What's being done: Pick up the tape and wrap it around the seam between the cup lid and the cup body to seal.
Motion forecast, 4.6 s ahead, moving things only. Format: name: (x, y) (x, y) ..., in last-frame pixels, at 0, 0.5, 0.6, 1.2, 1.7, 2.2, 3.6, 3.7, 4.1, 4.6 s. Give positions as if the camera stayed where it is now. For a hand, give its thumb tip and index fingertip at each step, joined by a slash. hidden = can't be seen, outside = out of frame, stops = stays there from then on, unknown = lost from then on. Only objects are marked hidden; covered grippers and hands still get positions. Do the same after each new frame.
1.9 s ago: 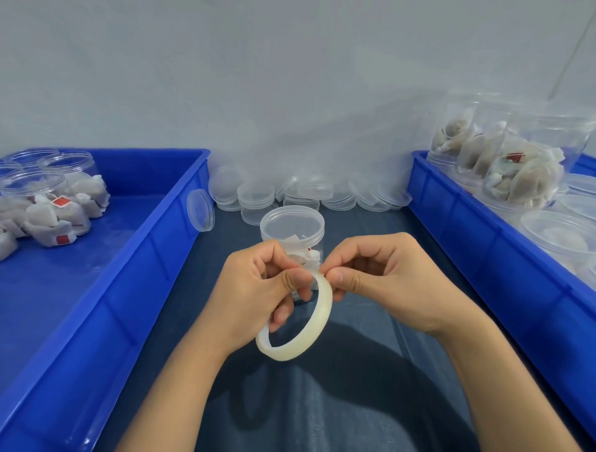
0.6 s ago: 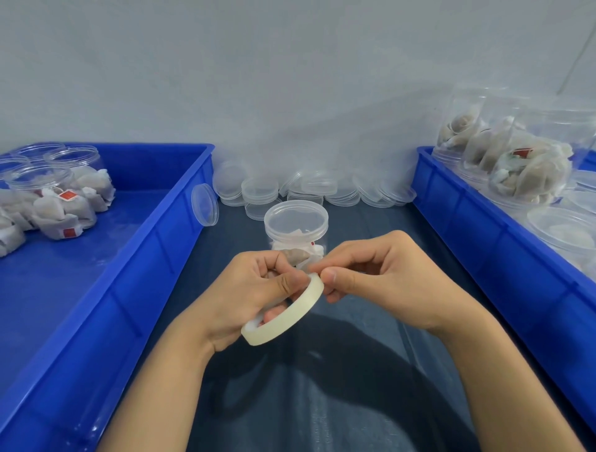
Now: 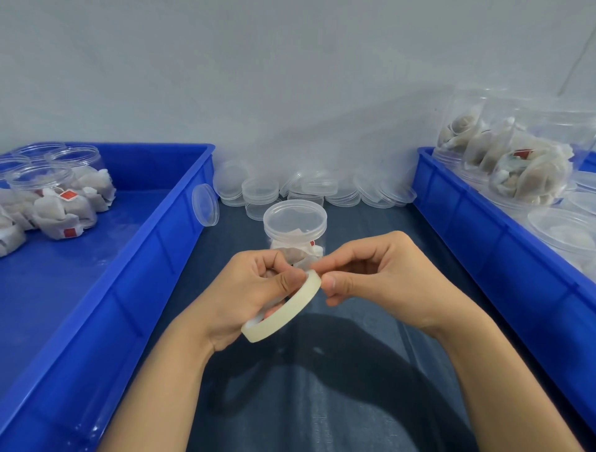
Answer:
thin roll of clear tape: (282, 307) (282, 314) (283, 314) (283, 324) (282, 323) (281, 317) (335, 299) (348, 293) (347, 307) (343, 289)
left hand: (307, 275)/(293, 288) (308, 280)/(295, 295) (309, 281)/(295, 297) (313, 291)/(301, 305) (312, 290)/(300, 305) (307, 285)/(295, 300) (359, 268)/(358, 252) (355, 263)/(352, 248) (346, 274)/(348, 272) (320, 252)/(324, 254)
right hand: (324, 285)/(315, 270) (329, 292)/(322, 283) (329, 291)/(324, 284) (328, 296)/(330, 300) (334, 302)/(336, 305) (325, 294)/(312, 283) (353, 274)/(352, 271) (352, 265)/(349, 264) (347, 261)/(346, 263) (352, 233)/(341, 227)

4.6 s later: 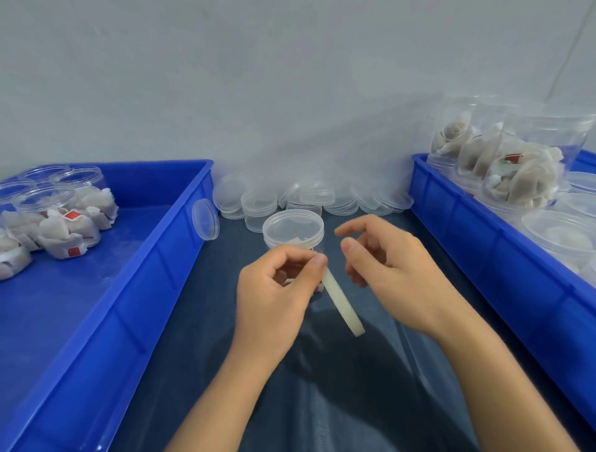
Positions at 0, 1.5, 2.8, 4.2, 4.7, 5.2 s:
thin roll of clear tape: (341, 299) (348, 271) hidden hidden (342, 260) (344, 254)
clear lidded plastic cup of tea bags: (294, 253) (294, 253) (296, 256) (294, 261) (285, 276) (286, 279)
left hand: (317, 262)/(321, 264) (307, 255)/(308, 250) (277, 252)/(281, 258) (299, 248)/(276, 226) (279, 239)/(269, 220) (274, 236)/(271, 229)
right hand: (347, 243)/(336, 238) (332, 261)/(326, 262) (322, 248)/(318, 235) (317, 250)/(315, 235) (337, 258)/(313, 232) (334, 249)/(316, 226)

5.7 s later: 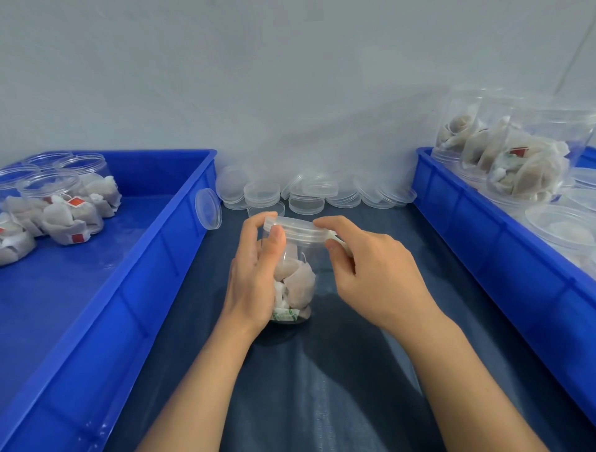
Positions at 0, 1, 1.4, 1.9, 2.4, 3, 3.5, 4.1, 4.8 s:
thin roll of clear tape: (349, 252) (357, 250) (360, 249) (364, 251) (368, 249) (357, 253) (350, 248) (358, 252) (357, 252)
clear lidded plastic cup of tea bags: (292, 271) (297, 256) (297, 257) (297, 260) (306, 264) (299, 258) (287, 262) (290, 263) (297, 270)
left hand: (276, 222)/(282, 218) (326, 265)/(274, 213) (325, 259)/(277, 216) (324, 261)/(282, 223) (326, 260)/(292, 225) (319, 250)/(290, 215) (280, 222)/(270, 221) (283, 224)/(276, 220) (293, 227)/(288, 229)
right hand: (333, 244)/(316, 222) (339, 242)/(320, 218) (343, 238)/(330, 215) (349, 236)/(338, 221) (349, 235)/(338, 222) (333, 237)/(330, 226) (336, 238)/(321, 219) (342, 238)/(332, 223) (338, 235)/(328, 226)

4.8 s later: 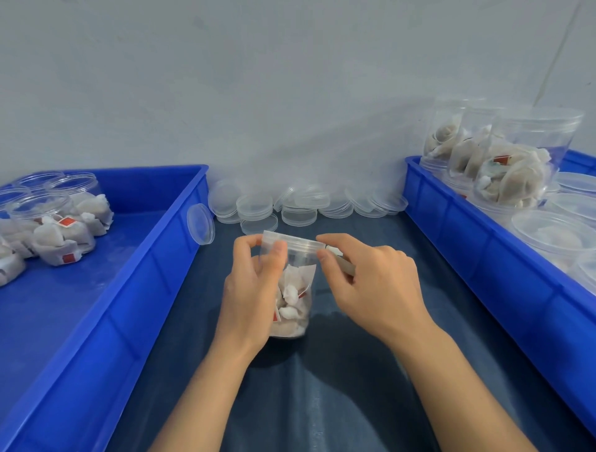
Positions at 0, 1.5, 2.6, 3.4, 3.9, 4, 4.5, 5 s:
left hand: (281, 243)/(278, 244) (280, 244)/(285, 259) (285, 240)/(272, 230) (283, 243)/(277, 234) (280, 244)/(285, 242) (282, 246)/(289, 243) (284, 248)/(266, 220) (292, 247)/(268, 219)

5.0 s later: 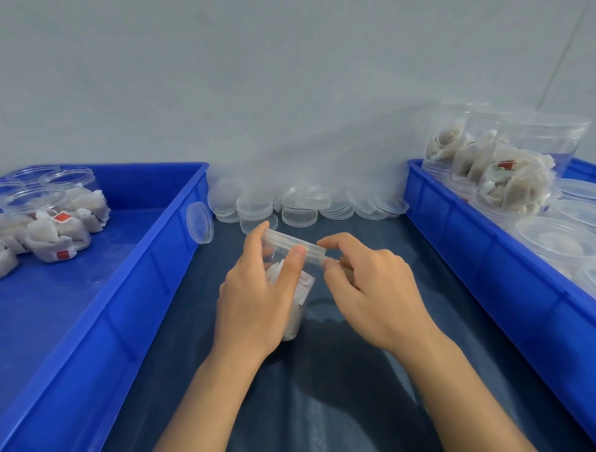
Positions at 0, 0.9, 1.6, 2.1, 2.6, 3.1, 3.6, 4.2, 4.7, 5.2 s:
clear lidded plastic cup of tea bags: (283, 285) (283, 290) (290, 295) (285, 295) (280, 292) (288, 298) (291, 301) (280, 296) (284, 298) (284, 300)
left hand: (296, 248)/(271, 219) (278, 242)/(273, 233) (279, 243)/(284, 257) (299, 248)/(280, 232) (277, 235)/(282, 243) (274, 236)/(289, 254) (279, 235)/(278, 249) (293, 248)/(271, 249) (288, 249)/(277, 249) (285, 250)/(277, 253)
right hand: (331, 258)/(318, 247) (332, 253)/(329, 237) (326, 256)/(319, 249) (320, 258)/(314, 249) (333, 257)/(319, 244) (333, 255)/(323, 244) (328, 252)/(317, 250) (328, 262)/(311, 247) (342, 253)/(325, 252) (332, 258)/(321, 256)

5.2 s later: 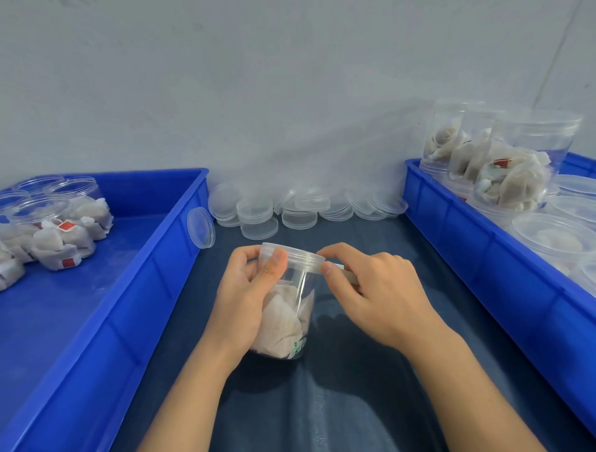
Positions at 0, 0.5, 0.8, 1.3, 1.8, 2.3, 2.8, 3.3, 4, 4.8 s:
thin roll of clear tape: (349, 276) (342, 275) (331, 278) (346, 273) (345, 278) (345, 280) (341, 283) (342, 274) (348, 265) (338, 285)
left hand: (283, 253)/(277, 256) (276, 249)/(280, 264) (298, 256)/(268, 227) (286, 252)/(272, 243) (284, 255)/(279, 244) (299, 260)/(272, 232) (318, 265)/(264, 232) (313, 261)/(254, 233) (284, 247)/(310, 269) (261, 237)/(298, 260)
right hand: (330, 259)/(320, 258) (322, 260)/(318, 259) (315, 261)/(321, 271) (327, 264)/(308, 246) (322, 264)/(305, 245) (317, 266)/(344, 285) (323, 267)/(337, 298) (318, 261)/(346, 281) (352, 252)/(378, 274) (323, 303)/(347, 317)

